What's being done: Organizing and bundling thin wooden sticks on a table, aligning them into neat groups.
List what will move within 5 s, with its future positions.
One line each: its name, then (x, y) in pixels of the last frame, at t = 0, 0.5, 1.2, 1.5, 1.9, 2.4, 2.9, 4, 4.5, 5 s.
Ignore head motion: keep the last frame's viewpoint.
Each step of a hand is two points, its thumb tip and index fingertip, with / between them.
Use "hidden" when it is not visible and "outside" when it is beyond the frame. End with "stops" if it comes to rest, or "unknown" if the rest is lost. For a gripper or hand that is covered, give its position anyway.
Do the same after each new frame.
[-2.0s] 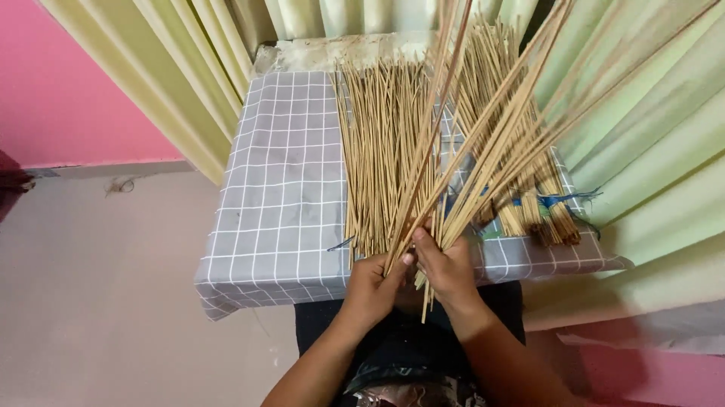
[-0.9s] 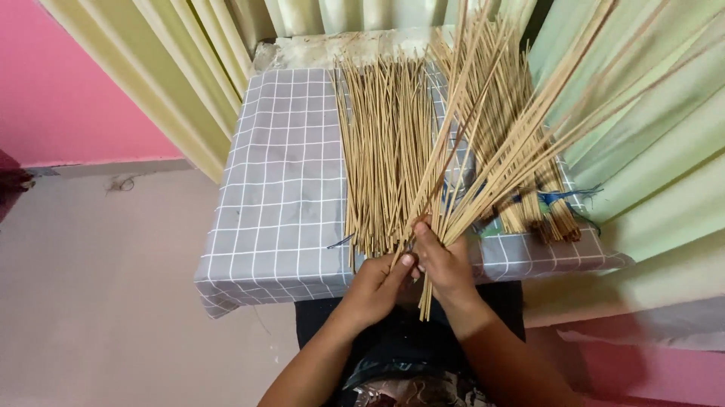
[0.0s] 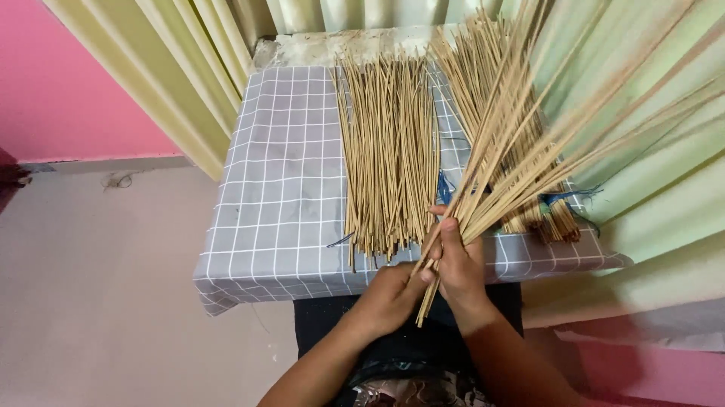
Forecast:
large bunch of thin wooden sticks: (532, 158) (538, 160) (543, 183) (586, 229) (616, 193) (581, 142) (585, 159) (594, 172) (589, 175) (587, 173)
small bunch of thin wooden sticks: hidden hidden hidden hidden hidden (352, 163) (359, 160) (338, 113) (288, 76) (295, 105)
left hand: (429, 275)/(421, 296) (426, 269)/(419, 286) (443, 296)/(424, 288) (447, 303)/(430, 272) (388, 257)/(380, 246) (367, 193)/(352, 197) (369, 187)/(355, 189) (339, 164)/(335, 170) (299, 108)/(309, 114) (319, 167)/(329, 177)
right hand: (450, 219)/(431, 208) (445, 221)/(432, 230) (468, 231)/(454, 246) (524, 243)/(499, 279) (527, 201)/(528, 214) (473, 206)/(473, 245) (474, 212)/(473, 243) (473, 215)/(474, 248) (473, 215)/(472, 246) (478, 212)/(471, 245)

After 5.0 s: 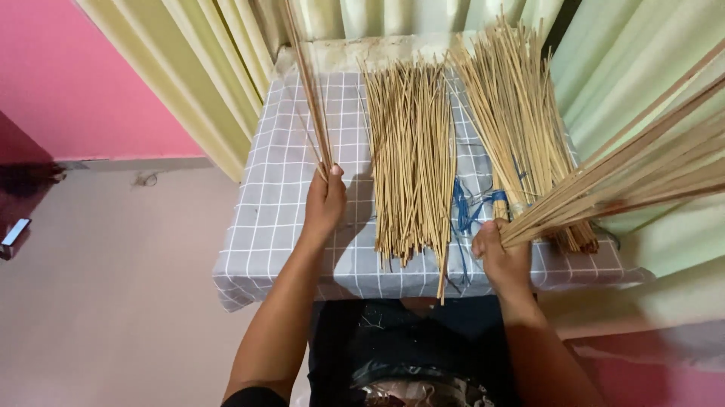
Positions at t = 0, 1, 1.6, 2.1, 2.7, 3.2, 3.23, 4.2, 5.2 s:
large bunch of thin wooden sticks: (606, 181) (528, 122) (516, 131) (560, 135) (574, 130) (537, 126) (536, 126) (550, 126) (554, 140)
small bunch of thin wooden sticks: (314, 107) (406, 130) (410, 139) (408, 143) (415, 141) (441, 151) (443, 151) (454, 153) (467, 154)
left hand: (335, 168)/(344, 178) (402, 219)/(413, 214) (421, 227)/(427, 234) (406, 231)/(418, 245) (403, 229)/(414, 241) (424, 241)/(427, 255) (423, 240)/(427, 255) (423, 244)/(425, 269) (421, 245)/(420, 276)
right hand: (492, 217)/(484, 250) (447, 214)/(436, 215) (435, 221)/(427, 216) (456, 216)/(454, 216) (465, 205)/(455, 207) (435, 217)/(434, 215) (437, 215)/(434, 216) (441, 218)/(438, 226) (446, 218)/(441, 219)

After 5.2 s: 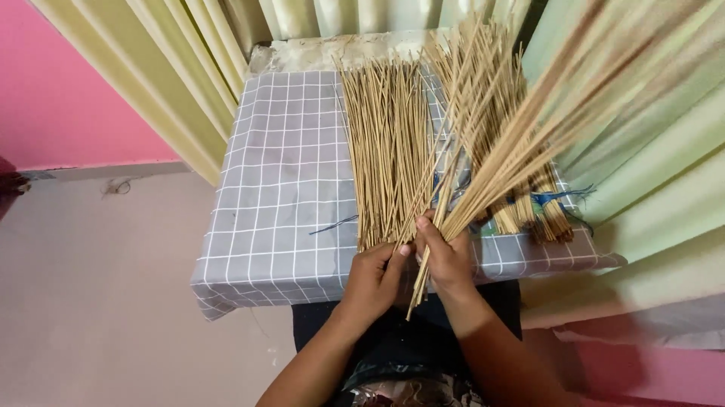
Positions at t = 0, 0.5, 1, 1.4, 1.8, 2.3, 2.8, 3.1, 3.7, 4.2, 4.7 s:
large bunch of thin wooden sticks: (527, 136) (533, 144) (539, 145) (562, 176) (574, 150) (559, 126) (559, 133) (567, 133) (564, 132) (560, 140) (555, 147)
small bunch of thin wooden sticks: (442, 153) (466, 155) hidden hidden hidden hidden hidden hidden hidden hidden hidden
small bunch of thin wooden sticks: hidden hidden hidden hidden hidden (360, 170) (349, 167) (343, 161) (338, 122) (330, 126) (275, 117)
left hand: (402, 245)/(402, 275) (411, 256)/(407, 285) (443, 293)/(419, 297) (445, 299)/(418, 295) (359, 210)/(352, 219) (368, 202)/(362, 200) (354, 196)/(356, 200) (345, 193)/(348, 196) (341, 178)/(352, 188) (341, 167)/(351, 168) (315, 163)/(328, 163)
right hand: (426, 217)/(422, 218) (427, 221)/(424, 216) (428, 223)/(433, 227) (476, 243)/(484, 266) (460, 211)/(468, 227) (461, 211)/(458, 246) (460, 213)/(460, 247) (461, 212)/(459, 244) (461, 214)/(463, 233) (461, 214)/(460, 242) (462, 218)/(464, 238)

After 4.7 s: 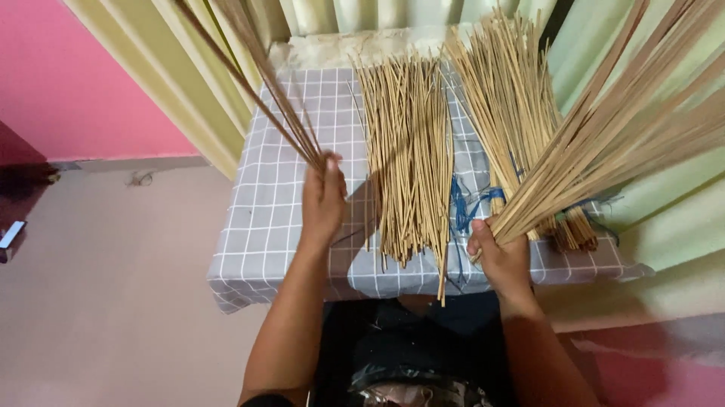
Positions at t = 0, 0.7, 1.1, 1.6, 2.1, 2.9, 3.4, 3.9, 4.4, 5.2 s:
large bunch of thin wooden sticks: (583, 147) (593, 141) (594, 142) (589, 146) (590, 148) (538, 102) (516, 102) (511, 112) (521, 107) (537, 108)
small bunch of thin wooden sticks: (289, 113) (391, 115) (385, 120) (348, 134) (305, 96) (405, 129) (382, 126) (402, 137) (416, 136) (397, 139)
left hand: (329, 161)/(343, 160) (374, 185)/(367, 188) (377, 185)/(369, 192) (347, 164)/(353, 173) (324, 144)/(332, 135) (406, 215)/(408, 222) (394, 215)/(408, 220) (404, 227)/(414, 235) (408, 229)/(415, 227) (398, 223)/(409, 239)
right hand: (480, 219)/(482, 240) (479, 219)/(480, 249) (481, 220)/(482, 252) (479, 221)/(480, 252) (480, 221)/(480, 253) (447, 203)/(438, 200) (437, 208)/(422, 207) (427, 212)/(423, 219) (428, 210)/(420, 211) (442, 206)/(434, 203)

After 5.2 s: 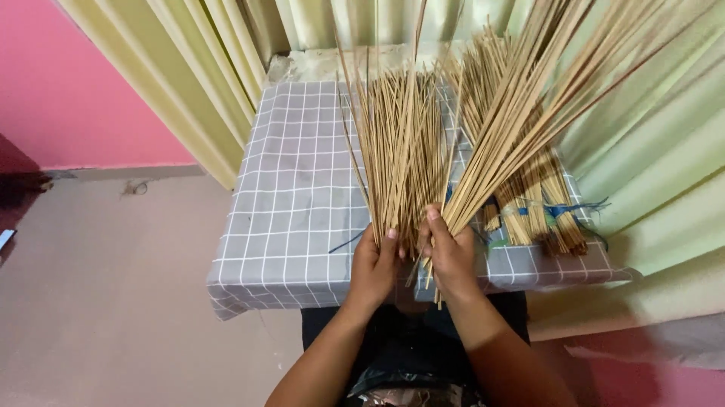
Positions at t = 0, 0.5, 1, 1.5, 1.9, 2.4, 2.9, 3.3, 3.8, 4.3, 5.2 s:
large bunch of thin wooden sticks: (521, 119) (523, 124) (524, 124) (499, 127) (507, 129) (501, 137) (499, 135) (498, 137) (531, 135) (513, 126) (514, 124)
small bunch of thin wooden sticks: (391, 147) (398, 146) (389, 147) (422, 155) (399, 151) (414, 158) (390, 156) (393, 164) (366, 150) (380, 148) (438, 146)
left hand: (392, 226)/(402, 243) (395, 227)/(406, 244) (398, 233)/(405, 249) (406, 240)/(412, 262) (394, 233)/(409, 255) (408, 240)/(411, 261) (404, 240)/(409, 258) (408, 241)/(409, 252) (384, 233)/(401, 243) (400, 241)/(408, 242) (406, 246)/(412, 265)
right hand: (434, 211)/(426, 208) (429, 210)/(418, 223) (429, 212)/(425, 217) (414, 223)/(414, 220) (422, 212)/(418, 221) (419, 217)/(418, 220) (406, 226)/(412, 220) (410, 224)/(415, 221) (436, 212)/(435, 211) (424, 211)/(421, 220) (425, 219)/(424, 211)

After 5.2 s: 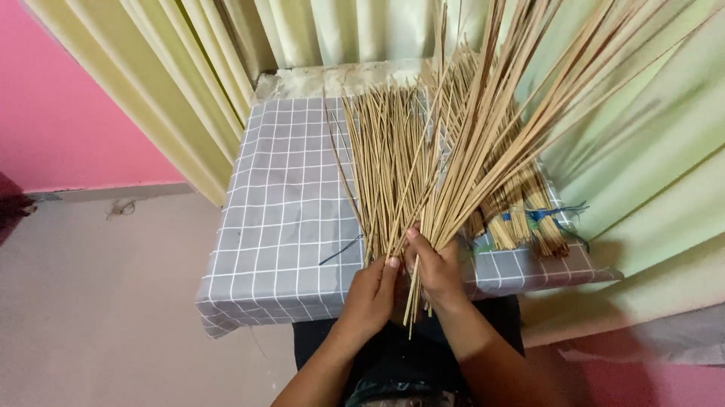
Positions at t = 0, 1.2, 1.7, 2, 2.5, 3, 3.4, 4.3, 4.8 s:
large bunch of thin wooden sticks: (493, 141) (502, 155) (531, 171) (573, 194) (556, 153) (565, 151) (567, 153) (543, 127) (564, 201)
single thin wooden stick: (340, 170) (340, 170) (340, 170) (340, 170) (342, 181) (336, 173) (315, 164) hidden hidden
left hand: (394, 263)/(401, 281) (411, 277)/(409, 305) (436, 304)/(418, 295) (355, 238)/(351, 251) (356, 225)/(351, 228) (351, 226)/(345, 231) (326, 210)/(335, 214) (429, 279)/(406, 238) (445, 302)/(425, 256)
right hand: (412, 235)/(411, 227) (430, 229)/(419, 246) (442, 262)/(457, 280) (518, 206)/(509, 216) (461, 230)/(461, 245) (459, 234)/(465, 244) (465, 231)/(462, 250) (424, 236)/(437, 200) (475, 242)/(469, 265)

